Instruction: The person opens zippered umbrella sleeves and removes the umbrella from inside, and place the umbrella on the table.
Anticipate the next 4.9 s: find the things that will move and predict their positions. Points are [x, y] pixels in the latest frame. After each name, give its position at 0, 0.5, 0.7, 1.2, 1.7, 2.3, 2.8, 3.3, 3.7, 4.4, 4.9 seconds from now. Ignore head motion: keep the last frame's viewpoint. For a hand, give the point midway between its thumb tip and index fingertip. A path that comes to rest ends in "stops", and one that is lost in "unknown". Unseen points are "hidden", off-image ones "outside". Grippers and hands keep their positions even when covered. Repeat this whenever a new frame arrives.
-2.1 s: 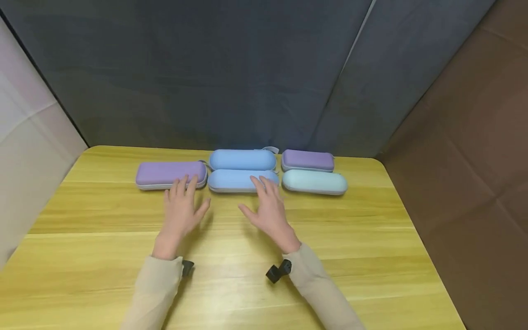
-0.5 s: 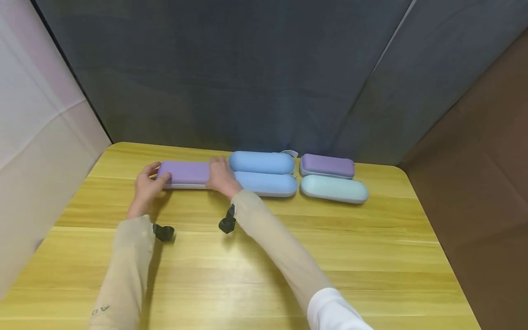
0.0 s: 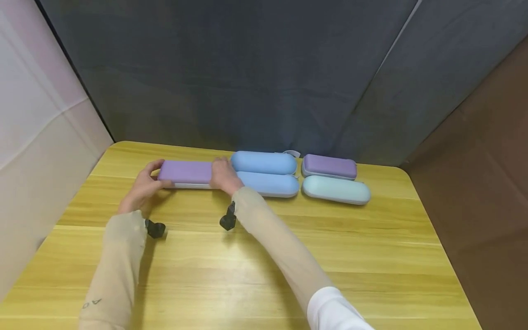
purple zippered umbrella case: [191, 174] [190, 176] [185, 181] [178, 196] [184, 208] [213, 214] [237, 214] [260, 219] [267, 221] stops
left hand: [159, 171] [157, 173] [152, 178] [145, 194] [150, 207] [178, 211] [203, 210] [225, 213] [234, 215] [237, 214] [240, 216]
right hand: [204, 176] [202, 178] [198, 182] [193, 195] [201, 205] [229, 213] [252, 214] [273, 219] [280, 221] [287, 215] [292, 210]

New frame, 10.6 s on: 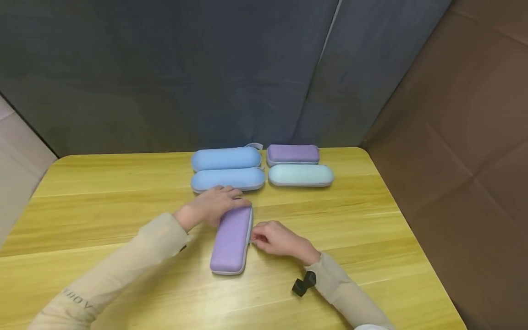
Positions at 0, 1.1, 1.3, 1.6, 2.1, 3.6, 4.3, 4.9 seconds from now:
left hand: [226, 212] [204, 229] [204, 229] [203, 229] [198, 228] [200, 229] [198, 230] [193, 219]
right hand: [244, 241] [257, 238] [261, 235] [262, 234] [262, 234] [223, 250] [242, 217] [251, 229]

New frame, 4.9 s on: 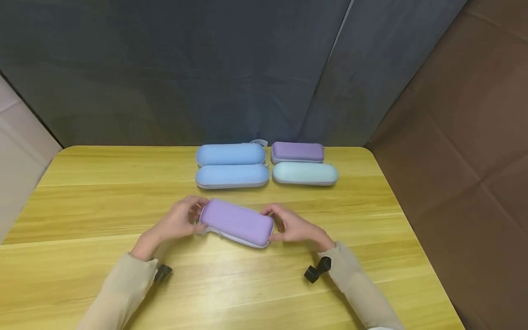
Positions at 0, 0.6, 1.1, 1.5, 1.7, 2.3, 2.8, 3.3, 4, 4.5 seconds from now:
purple zippered umbrella case: [237, 224] [246, 227] [245, 228] [245, 229] [244, 229] [235, 230] [232, 230] [232, 230] [197, 233] [115, 243]
folded purple umbrella: hidden hidden hidden hidden hidden [247, 231] [244, 230] [245, 229] [280, 219] [328, 222]
left hand: [197, 214] [227, 198] [239, 199] [241, 205] [240, 203] [219, 202] [214, 206] [213, 205] [172, 210] [93, 221]
right hand: [254, 226] [247, 245] [243, 249] [248, 242] [251, 233] [234, 220] [227, 220] [228, 215] [267, 207] [316, 211]

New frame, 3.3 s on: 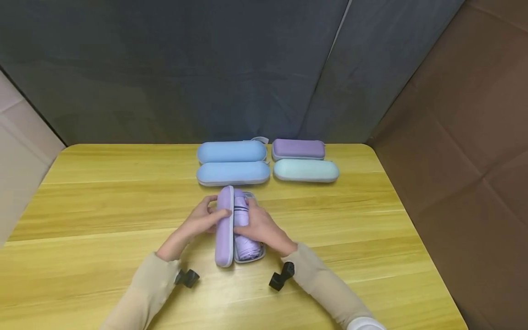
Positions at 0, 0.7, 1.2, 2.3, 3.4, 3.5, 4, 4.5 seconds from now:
purple zippered umbrella case: [233, 226] [198, 229] [117, 240] [50, 259] [42, 259] stops
folded purple umbrella: [246, 225] [281, 216] [329, 219] [366, 229] stops
left hand: [214, 202] [173, 207] [96, 218] [43, 233] [84, 216] [102, 210] [167, 183] [193, 170]
right hand: [229, 212] [267, 204] [316, 208] [353, 219] [342, 208] [336, 205] [285, 187] [252, 172]

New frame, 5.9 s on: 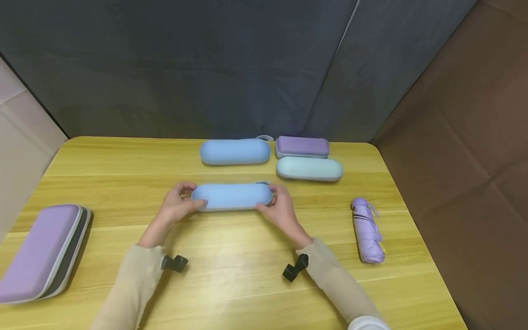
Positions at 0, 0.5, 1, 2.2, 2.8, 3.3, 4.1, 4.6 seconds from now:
blue zippered umbrella case: [232, 196] [233, 205] [235, 208] [234, 209] [235, 209] [235, 208] [235, 212] [232, 214]
left hand: [190, 194] [194, 202] [201, 207] [201, 209] [202, 210] [201, 214] [210, 225] [218, 229]
right hand: [251, 196] [256, 204] [259, 195] [258, 193] [267, 200] [264, 207] [243, 215] [238, 221]

